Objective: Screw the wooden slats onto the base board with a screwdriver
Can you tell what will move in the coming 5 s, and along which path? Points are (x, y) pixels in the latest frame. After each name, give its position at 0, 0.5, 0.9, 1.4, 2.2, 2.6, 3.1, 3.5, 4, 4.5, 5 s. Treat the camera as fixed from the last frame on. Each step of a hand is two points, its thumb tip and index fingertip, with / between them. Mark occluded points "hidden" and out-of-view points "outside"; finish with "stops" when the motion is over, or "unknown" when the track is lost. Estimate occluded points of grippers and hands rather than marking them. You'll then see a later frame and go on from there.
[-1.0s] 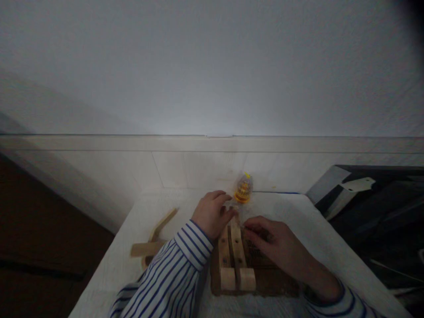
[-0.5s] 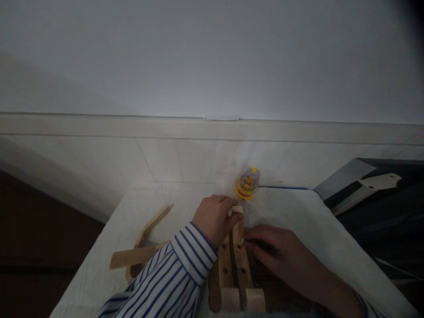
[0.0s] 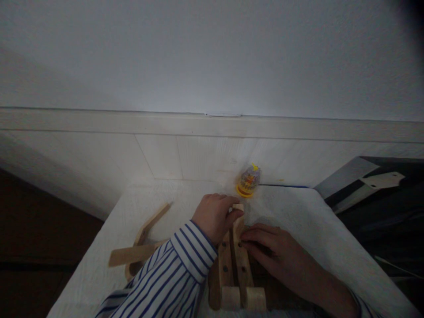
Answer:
left hand: (242, 213)/(240, 204) (242, 213)/(240, 204) (243, 213)/(241, 205) (243, 212)/(242, 204) (243, 213)/(241, 204) (243, 213)/(241, 205) (229, 211)/(233, 202) (236, 257)/(242, 241) (236, 264)/(234, 254) (241, 266)/(243, 264) (234, 264)/(239, 249)

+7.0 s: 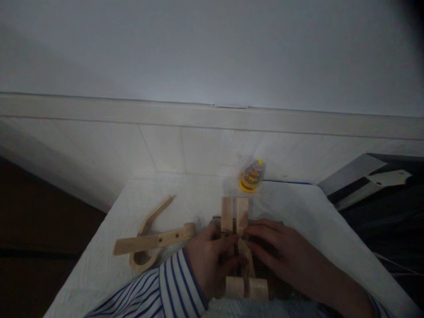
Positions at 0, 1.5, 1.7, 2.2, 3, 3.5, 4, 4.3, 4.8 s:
yellow and black screwdriver: hidden (418, 303) (348, 239) (272, 228) (268, 228) stops
right hand: (253, 243)/(241, 238) (389, 292)/(382, 263) (342, 249)/(333, 230) (267, 229)/(267, 225) (264, 230)/(264, 227) (263, 232)/(263, 230) (260, 234)/(259, 232) (263, 236)/(257, 226) (263, 239)/(257, 226)

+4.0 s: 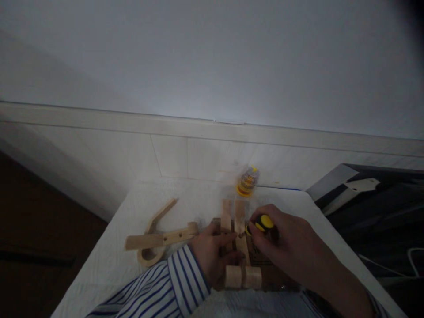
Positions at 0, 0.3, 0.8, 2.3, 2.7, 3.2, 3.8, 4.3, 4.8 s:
right hand: (254, 228)/(254, 227) (257, 230)/(252, 221) (257, 233)/(253, 222) (254, 228)/(251, 219) (254, 229)/(253, 225) (250, 228)/(256, 227) (249, 228)/(250, 219) (250, 230)/(247, 219) (252, 229)/(250, 222)

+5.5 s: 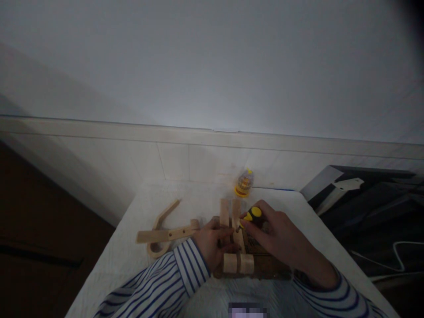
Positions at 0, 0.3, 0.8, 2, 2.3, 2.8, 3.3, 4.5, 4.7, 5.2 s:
right hand: (244, 221)/(251, 223) (244, 222)/(247, 221) (245, 220)/(244, 212) (243, 218)/(250, 216) (242, 219)/(249, 217) (242, 219)/(244, 193) (242, 221)/(244, 192) (245, 220)/(243, 203) stops

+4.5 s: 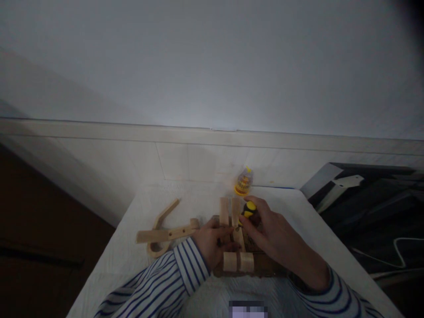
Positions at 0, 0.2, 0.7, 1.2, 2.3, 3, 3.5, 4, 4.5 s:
left hand: (238, 247)/(236, 230) (238, 247)/(235, 230) (237, 248)/(236, 231) (237, 247)/(237, 230) (236, 248)/(236, 231) (237, 247)/(237, 230) (238, 247)/(237, 229) (239, 247)/(238, 230) (240, 223)/(236, 209)
right hand: (244, 219)/(243, 201) (243, 218)/(242, 201) (243, 218)/(242, 201) (245, 218)/(242, 203) (241, 217)/(244, 209) (245, 220)/(239, 193) stops

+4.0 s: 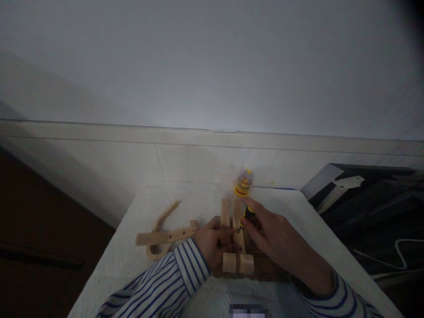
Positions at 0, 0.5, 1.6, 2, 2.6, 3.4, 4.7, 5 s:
left hand: (239, 249)/(238, 232) (240, 225)/(237, 210) (244, 223)/(245, 220) (244, 223)/(244, 220) (243, 222)/(243, 221) (244, 222)/(246, 219) stops

